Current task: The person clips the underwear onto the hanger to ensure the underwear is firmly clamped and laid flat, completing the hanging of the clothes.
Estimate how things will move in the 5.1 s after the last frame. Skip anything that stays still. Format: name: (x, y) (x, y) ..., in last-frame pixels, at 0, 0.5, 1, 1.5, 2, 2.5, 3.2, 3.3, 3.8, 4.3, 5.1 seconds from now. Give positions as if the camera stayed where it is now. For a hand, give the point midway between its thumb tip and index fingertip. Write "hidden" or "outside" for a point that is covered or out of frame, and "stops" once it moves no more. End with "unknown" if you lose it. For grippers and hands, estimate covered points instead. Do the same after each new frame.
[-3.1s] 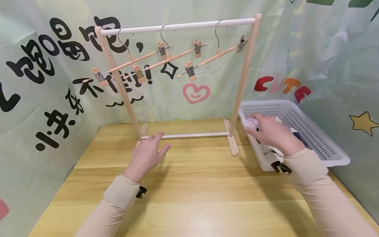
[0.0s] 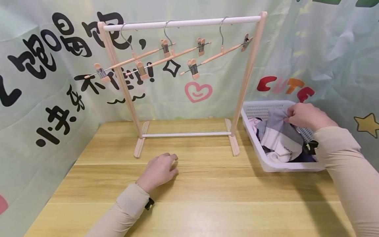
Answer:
grey underwear with white waistband: (281, 134) (279, 128) (276, 117) (270, 104) (255, 100) (224, 109) (197, 145) (200, 153) (201, 157) (202, 160) (197, 162)
left hand: (180, 167) (181, 171) (180, 172) (182, 172) (182, 167) (182, 165) (179, 167) (178, 168) (188, 169) (190, 175) (174, 169)
right hand: (294, 122) (293, 111) (293, 98) (289, 82) (273, 77) (245, 80) (212, 120) (216, 127) (209, 131) (200, 138) (211, 147)

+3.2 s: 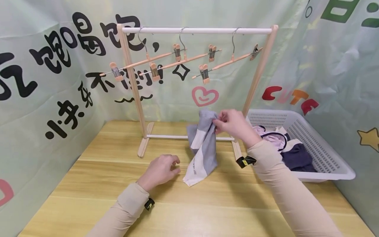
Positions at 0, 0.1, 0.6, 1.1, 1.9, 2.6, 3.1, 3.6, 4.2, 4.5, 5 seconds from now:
grey underwear with white waistband: (203, 147) (205, 156) (205, 160) (206, 163) (201, 165) (201, 168) (201, 168) (201, 168) stops
left hand: (183, 169) (182, 170) (191, 171) (193, 177) (178, 170) (163, 163) (163, 164) (160, 165) (158, 161) (159, 155) (163, 159)
right hand: (219, 124) (221, 132) (214, 135) (205, 141) (215, 150) (224, 160) (221, 156) (223, 157) (230, 147) (234, 142) (235, 148)

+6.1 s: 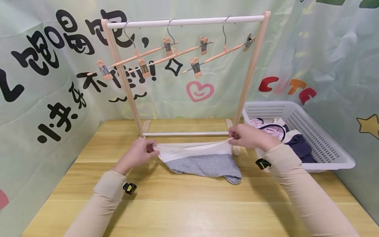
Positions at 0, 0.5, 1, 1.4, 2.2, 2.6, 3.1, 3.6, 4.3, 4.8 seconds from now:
grey underwear with white waistband: (200, 161) (200, 156) (198, 150) (196, 142) (193, 147) (192, 164) stops
left hand: (159, 154) (158, 142) (155, 138) (152, 132) (152, 120) (166, 159) (167, 191) (164, 176) (182, 183) (182, 186)
right hand: (234, 142) (237, 136) (238, 127) (236, 120) (228, 108) (220, 149) (231, 187) (227, 170) (214, 178) (213, 182)

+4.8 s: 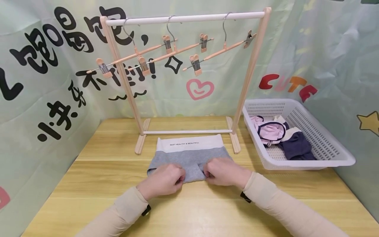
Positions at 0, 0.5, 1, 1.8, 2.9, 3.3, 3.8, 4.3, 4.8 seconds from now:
grey underwear with white waistband: (191, 160) (192, 166) (192, 167) (193, 167) (193, 170) (193, 170) (193, 172) stops
left hand: (183, 184) (180, 190) (167, 173) (164, 194) (170, 192) (178, 208) (177, 206) (166, 159) (161, 162)
right hand: (213, 180) (217, 194) (205, 190) (219, 204) (219, 207) (221, 211) (220, 208) (214, 164) (218, 167)

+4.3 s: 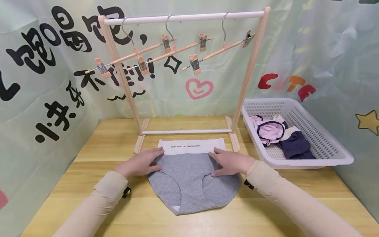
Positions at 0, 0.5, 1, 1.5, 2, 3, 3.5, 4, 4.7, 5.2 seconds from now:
left hand: (165, 159) (160, 162) (169, 160) (168, 158) (168, 145) (182, 74) (194, 62) (204, 59) (211, 63) (209, 58)
right hand: (213, 164) (218, 166) (218, 161) (217, 159) (216, 150) (240, 110) (247, 111) (247, 107) stops

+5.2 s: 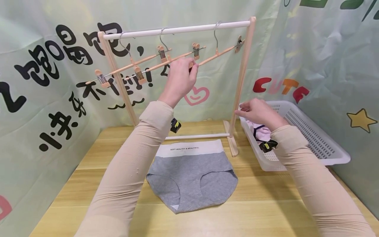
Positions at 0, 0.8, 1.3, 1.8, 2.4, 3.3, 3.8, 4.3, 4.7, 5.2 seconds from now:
wooden clip hanger: (216, 56) (215, 48) (209, 50) (201, 63) (192, 95) (186, 127) (188, 131) (188, 135) (189, 138) (189, 139)
left hand: (201, 65) (197, 63) (190, 66) (181, 78) (170, 108) (167, 133) (170, 137) (168, 135) (170, 139) (168, 138)
right hand: (241, 110) (241, 113) (240, 114) (240, 115) (237, 113) (219, 121) (219, 128) (220, 132) stops

